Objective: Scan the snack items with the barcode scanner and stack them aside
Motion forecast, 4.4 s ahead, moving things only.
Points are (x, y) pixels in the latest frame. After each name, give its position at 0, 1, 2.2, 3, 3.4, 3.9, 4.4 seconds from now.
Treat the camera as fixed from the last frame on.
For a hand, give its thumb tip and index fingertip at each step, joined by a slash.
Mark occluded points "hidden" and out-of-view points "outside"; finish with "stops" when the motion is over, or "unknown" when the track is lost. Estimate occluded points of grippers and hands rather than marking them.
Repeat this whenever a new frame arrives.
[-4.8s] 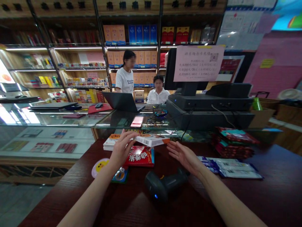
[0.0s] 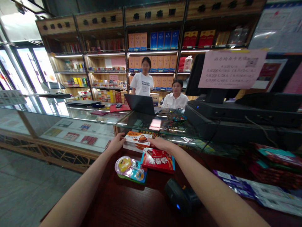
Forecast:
left hand: (125, 139)/(124, 134) (127, 134)/(126, 131) (149, 168)/(153, 145) (148, 168)/(154, 144) (146, 169)/(149, 143) (147, 167)/(146, 145) (148, 156)/(149, 153)
right hand: (146, 138)/(147, 146) (153, 139)/(154, 145) (177, 176)/(174, 150) (175, 176)/(173, 148) (173, 177)/(172, 147) (173, 175)/(173, 147) (178, 169)/(170, 158)

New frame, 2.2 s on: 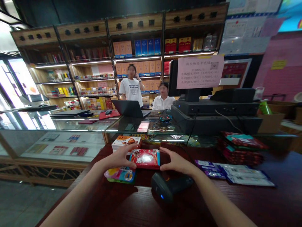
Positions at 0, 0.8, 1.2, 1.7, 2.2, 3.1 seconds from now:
left hand: (135, 167)/(139, 145) (135, 168)/(141, 144) (133, 169)/(136, 144) (134, 167)/(134, 147) (134, 156)/(136, 153) (135, 151)/(130, 163)
right hand: (161, 170)/(159, 147) (159, 171)/(158, 146) (158, 172)/(158, 145) (159, 170)/(158, 145) (161, 163)/(154, 155) (157, 161)/(152, 158)

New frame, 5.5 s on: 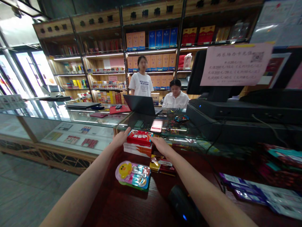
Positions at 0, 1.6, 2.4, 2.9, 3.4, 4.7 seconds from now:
gold and dark red snack packets: (162, 165) (162, 165) (162, 165) (162, 165) (162, 165) (177, 166)
left hand: (130, 129)/(129, 132) (131, 130)/(131, 129) (151, 151)/(149, 152) (150, 160)/(153, 156) (151, 159)/(154, 154) (168, 164)/(165, 163)
right hand: (149, 136)/(146, 143) (158, 140)/(154, 144) (174, 152)/(169, 157) (182, 167)/(178, 161) (183, 172)/(176, 170) (192, 165)/(190, 172)

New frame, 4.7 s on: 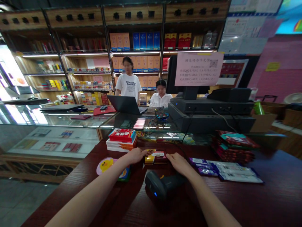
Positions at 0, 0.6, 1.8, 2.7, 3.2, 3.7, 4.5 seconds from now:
gold and dark red snack packets: (155, 157) (155, 156) (155, 155) (154, 155) (136, 136) (125, 129) (122, 131)
left hand: (147, 156)/(146, 156) (149, 152)/(144, 162) (145, 161)/(145, 151) (144, 158)/(146, 152) (128, 134)/(125, 133) (118, 127)/(116, 128) (115, 127)/(115, 129)
right hand: (167, 154)/(167, 161) (164, 155)/(163, 163) (165, 162)/(164, 153) (163, 160)/(161, 153) (147, 138)/(151, 137) (133, 128)/(134, 130) (130, 129)/(131, 133)

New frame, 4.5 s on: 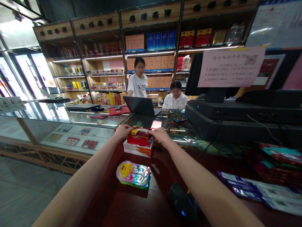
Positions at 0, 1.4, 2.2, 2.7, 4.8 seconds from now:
dark red and teal snack bag: (282, 156) (282, 156) (282, 156) (282, 156) (276, 155)
left hand: (133, 129)/(132, 131) (130, 137)/(132, 130) stops
right hand: (148, 132)/(150, 137) (151, 138)/(150, 135) (148, 136)/(151, 136) (152, 138)/(155, 137) outside

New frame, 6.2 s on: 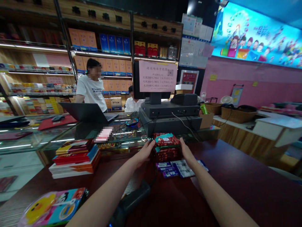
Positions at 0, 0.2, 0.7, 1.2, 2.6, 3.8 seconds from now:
dark red and teal snack bag: (166, 139) (166, 139) (167, 141) (157, 146) (119, 162) (111, 163)
left hand: (154, 140)/(153, 139) (154, 140)/(154, 138) (155, 143)/(158, 142) (146, 152)/(149, 144) (111, 164)/(109, 164) (104, 161)/(106, 157)
right hand: (180, 137)/(172, 140) (180, 138)/(176, 138) (178, 141)/(174, 139) (168, 146)/(165, 143) (135, 156)/(136, 157) (130, 158)/(130, 154)

